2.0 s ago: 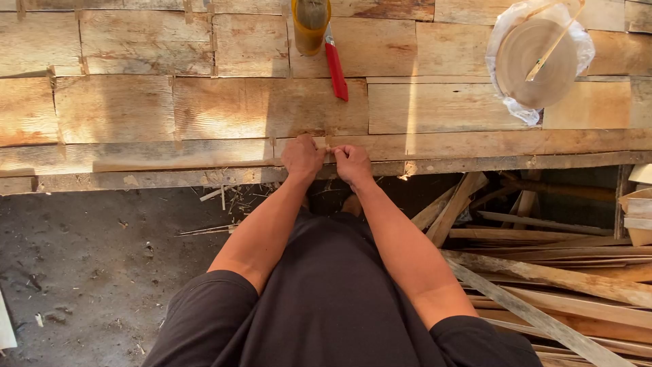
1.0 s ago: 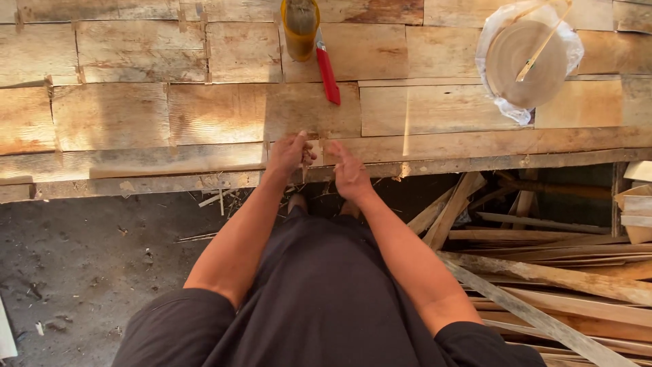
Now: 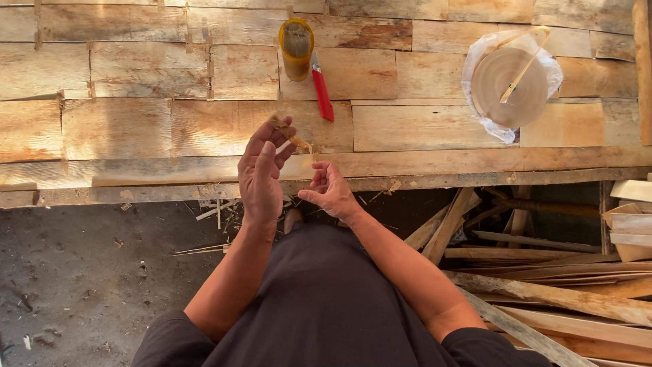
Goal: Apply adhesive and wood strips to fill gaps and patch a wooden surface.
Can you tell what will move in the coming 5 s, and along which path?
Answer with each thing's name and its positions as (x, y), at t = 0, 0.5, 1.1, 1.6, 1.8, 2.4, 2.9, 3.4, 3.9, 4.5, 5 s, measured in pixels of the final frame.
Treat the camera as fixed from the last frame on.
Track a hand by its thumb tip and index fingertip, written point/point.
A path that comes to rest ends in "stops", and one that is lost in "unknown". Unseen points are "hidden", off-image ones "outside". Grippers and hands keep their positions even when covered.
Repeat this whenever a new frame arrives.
strip of brown adhesive tape: (300, 142) (305, 146) (290, 150) (313, 157) (332, 154) (354, 173) (315, 191) (296, 186) (301, 176) (306, 172) (307, 172)
left hand: (268, 143)/(275, 118) (270, 155)/(273, 121) (239, 146)/(239, 118) (256, 164)/(256, 139) (245, 166)/(258, 144) (304, 170)/(295, 143) (313, 193)/(312, 191) (287, 189)/(282, 194) (302, 178)/(289, 181) (297, 167)/(289, 169) (297, 167)/(289, 168)
right hand: (300, 194)/(312, 167) (306, 171)/(308, 168) (337, 175)/(332, 165) (377, 164)/(378, 167) (411, 147)/(411, 153) (379, 168)/(386, 172) (323, 192)/(326, 187) (309, 181)/(306, 178) (305, 174)/(312, 175) (310, 172)/(315, 171) (312, 168)/(326, 160)

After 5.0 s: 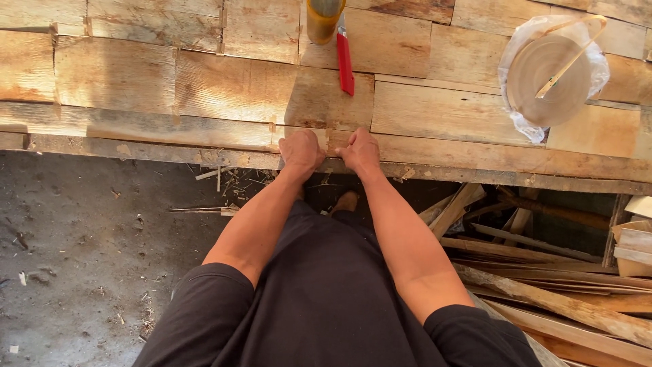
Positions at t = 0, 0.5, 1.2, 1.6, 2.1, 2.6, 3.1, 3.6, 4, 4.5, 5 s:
strip of brown adhesive tape: (330, 154) (328, 153) (325, 151) (272, 180) (263, 182) (261, 184) (319, 177) (345, 176) (350, 209) (380, 173) (386, 178)
left hand: (320, 146)/(311, 147) (323, 151)/(308, 145) (321, 152)/(319, 158) (258, 164)/(259, 168) (245, 174)/(246, 174) (251, 183)/(251, 174) (311, 196)/(315, 189) (331, 185)/(346, 171) (320, 137)/(326, 152) (371, 184)/(372, 179) (380, 184)/(379, 188)
right hand: (336, 151)/(352, 144) (333, 151)/(354, 142) (327, 150)/(363, 129) (323, 155)/(368, 130) (319, 153)/(362, 130) (332, 159)/(353, 141) (342, 177)/(331, 170) (344, 184)/(348, 160) (353, 215)/(356, 190) (392, 182)/(398, 160) (404, 160)/(402, 157)

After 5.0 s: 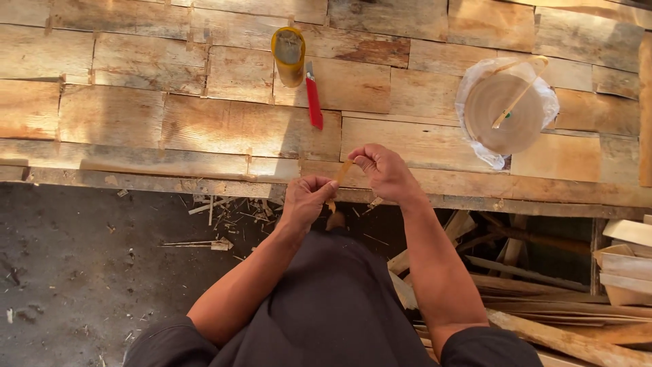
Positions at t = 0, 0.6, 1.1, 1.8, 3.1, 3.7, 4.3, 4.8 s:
strip of brown adhesive tape: (340, 177) (350, 171) (345, 160) (347, 162) (348, 168) (346, 175) (324, 197) (342, 187)
left hand: (336, 183)/(337, 188) (351, 172)/(348, 182) (345, 166)/(338, 172) (347, 165)/(333, 172) (348, 170)/(344, 173) (358, 181)/(355, 184) (274, 189)/(311, 185) (298, 166)/(335, 174)
right hand: (354, 158)/(354, 156) (350, 159)/(354, 157) (347, 150)/(350, 149) (346, 154)/(351, 151) (345, 167)/(357, 137) (344, 163)/(357, 139) (345, 178)/(348, 159) (353, 169)/(351, 144)

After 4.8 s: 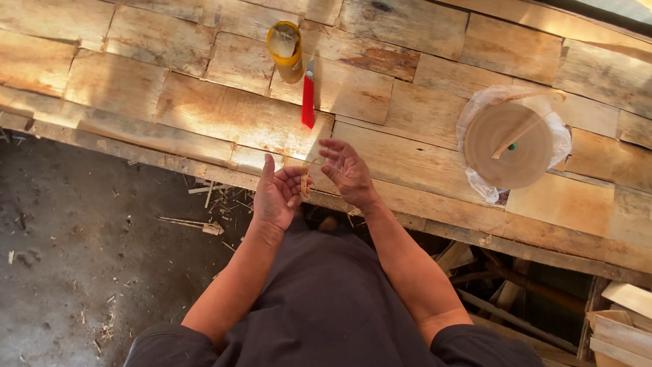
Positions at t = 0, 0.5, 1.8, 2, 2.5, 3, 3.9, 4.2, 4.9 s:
strip of brown adhesive tape: (306, 183) (307, 175) (186, 113) (202, 129) (256, 137) (324, 143) (342, 135) (343, 122) (343, 119)
left hand: (263, 155)/(302, 170) (293, 165)/(294, 160) (185, 120)/(176, 103) (195, 126)/(171, 98) (252, 139)/(233, 105) (322, 147)/(308, 105) (339, 145)/(338, 145) (343, 130)/(342, 136) (344, 126)/(339, 134)
right hand: (321, 168)/(324, 143) (321, 180)/(323, 174) (292, 108)/(315, 89) (287, 103)/(316, 87) (274, 131)/(272, 131) (327, 141)/(327, 139) (348, 124)/(353, 126) (348, 107)/(352, 111) (347, 106)/(351, 106)

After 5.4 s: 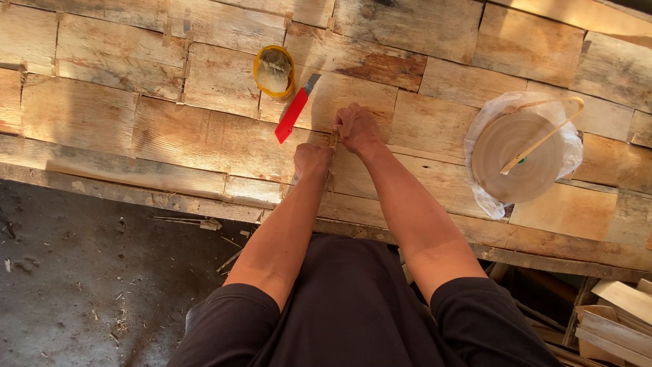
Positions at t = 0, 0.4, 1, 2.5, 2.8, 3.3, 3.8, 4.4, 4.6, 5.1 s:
strip of brown adhesive tape: (333, 142) (334, 140) (334, 138) (332, 151) (318, 174) (255, 210) (219, 222) (216, 219) (214, 221) (210, 222)
left hand: (335, 149)/(323, 156) (332, 146)/(321, 155) (333, 151)/(319, 156) (350, 167)/(347, 170) (323, 173)/(322, 179) (245, 204)/(249, 206) (196, 223)/(208, 225) (182, 218)/(198, 216) (182, 216)/(197, 214) (174, 222)/(189, 218)
right hand: (335, 127)/(340, 127) (336, 126)/(340, 126) (336, 119)/(351, 114) (329, 146)/(348, 115) (327, 152)/(344, 114) (323, 148)/(341, 112) (344, 89)/(340, 97) (362, 63)/(341, 74) (335, 88)/(329, 92) (333, 141)/(326, 141)

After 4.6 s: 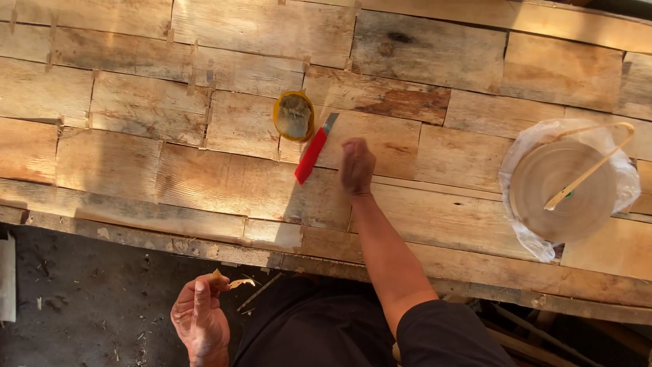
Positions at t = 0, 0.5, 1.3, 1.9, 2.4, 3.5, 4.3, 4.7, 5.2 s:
strip of brown adhesive tape: (231, 281) (227, 283) (351, 276) (384, 278) (379, 271) (399, 210) (397, 195) stops
left hand: (201, 278)/(215, 274) (192, 286)/(207, 280) (343, 277)/(342, 274) (376, 283)/(376, 279) (349, 225)/(375, 222) (396, 211)/(393, 216) (395, 201)/(389, 210) stops
right hand: (351, 144)/(345, 147) (349, 198)/(342, 196) (343, 283)/(338, 265) (386, 280)/(391, 278) (390, 281)/(394, 278) (409, 197)/(415, 197) (401, 181)/(404, 182) stops

